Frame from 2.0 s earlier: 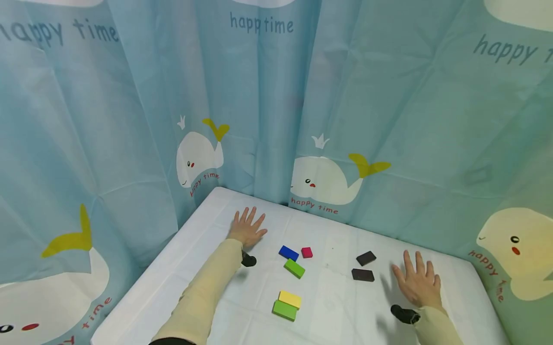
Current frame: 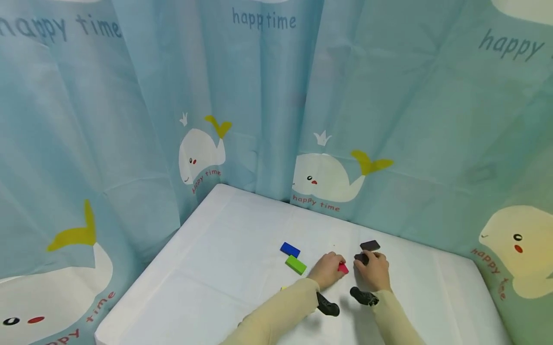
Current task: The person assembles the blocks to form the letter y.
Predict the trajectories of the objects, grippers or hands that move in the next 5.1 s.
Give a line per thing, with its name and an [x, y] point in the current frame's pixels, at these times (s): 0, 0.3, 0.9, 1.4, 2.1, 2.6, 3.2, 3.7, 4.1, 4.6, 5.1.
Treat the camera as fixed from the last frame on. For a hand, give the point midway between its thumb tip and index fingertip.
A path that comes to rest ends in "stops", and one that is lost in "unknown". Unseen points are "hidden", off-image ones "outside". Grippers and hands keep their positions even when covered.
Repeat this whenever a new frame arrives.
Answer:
right hand: [372, 257] [374, 261] [364, 260] [365, 262] [363, 262] [362, 262] [361, 260] [366, 256] [382, 249] stops

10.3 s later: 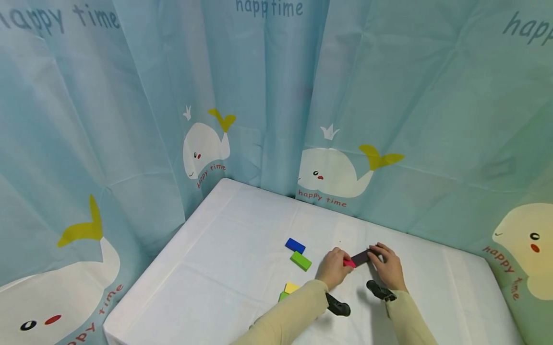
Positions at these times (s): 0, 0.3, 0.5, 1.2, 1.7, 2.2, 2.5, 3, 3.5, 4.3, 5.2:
blue rectangular block: [295, 245] [295, 245] [295, 245] [295, 245] [295, 245] [297, 246] [297, 246] [304, 244] [310, 247] [326, 245] [338, 248]
left hand: [362, 265] [362, 265] [362, 264] [352, 256] [305, 239] [303, 245] [307, 244] [314, 240] [322, 249] [343, 246] [351, 250]
right hand: [381, 250] [380, 250] [380, 250] [382, 253] [371, 260] [369, 260] stops

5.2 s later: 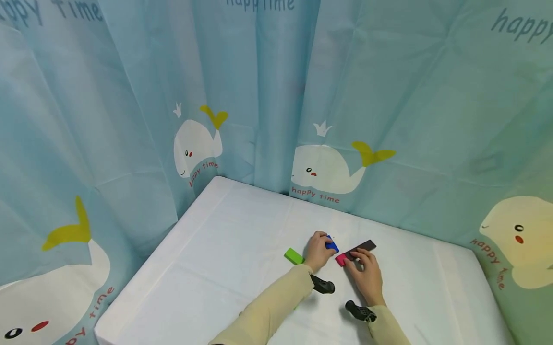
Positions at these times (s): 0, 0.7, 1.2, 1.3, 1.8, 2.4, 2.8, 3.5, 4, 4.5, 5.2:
green rectangular block: [294, 257] [294, 257] [294, 257] [294, 257] [294, 257] [296, 259] [297, 260] [304, 242] [306, 236] [315, 223] [319, 226]
left hand: [345, 246] [348, 248] [348, 248] [348, 248] [347, 248] [322, 248] [309, 263] [315, 242] [318, 236] [328, 226] [330, 226]

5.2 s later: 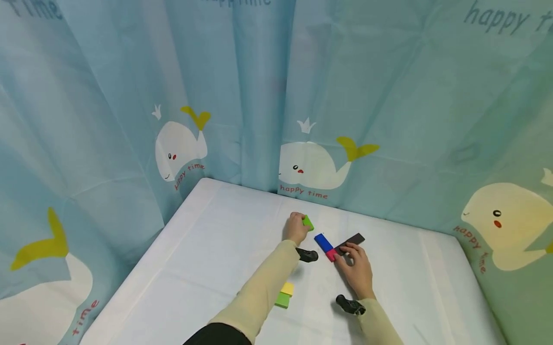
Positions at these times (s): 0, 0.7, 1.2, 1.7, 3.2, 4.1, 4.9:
yellow rectangular block: [288, 288] [288, 288] [288, 288] [288, 288] [288, 288] [288, 288] [280, 272]
left hand: [319, 222] [323, 224] [324, 228] [324, 229] [324, 229] [302, 283] [292, 273]

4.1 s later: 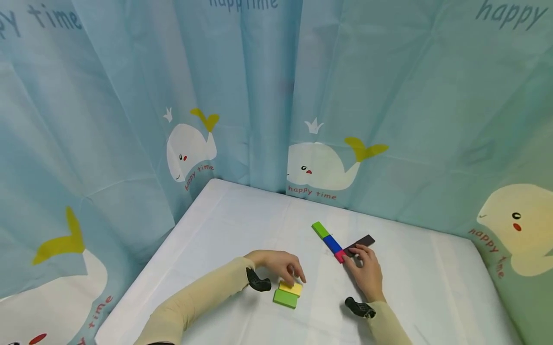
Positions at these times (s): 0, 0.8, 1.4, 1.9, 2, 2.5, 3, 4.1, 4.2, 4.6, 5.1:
yellow rectangular block: [291, 287] [287, 272] [302, 278] [324, 267] [327, 266] [330, 265] stops
left hand: [310, 284] [299, 274] [313, 278] [333, 266] [335, 266] [340, 268] [341, 266] [341, 266] [341, 266] [341, 266] [336, 265]

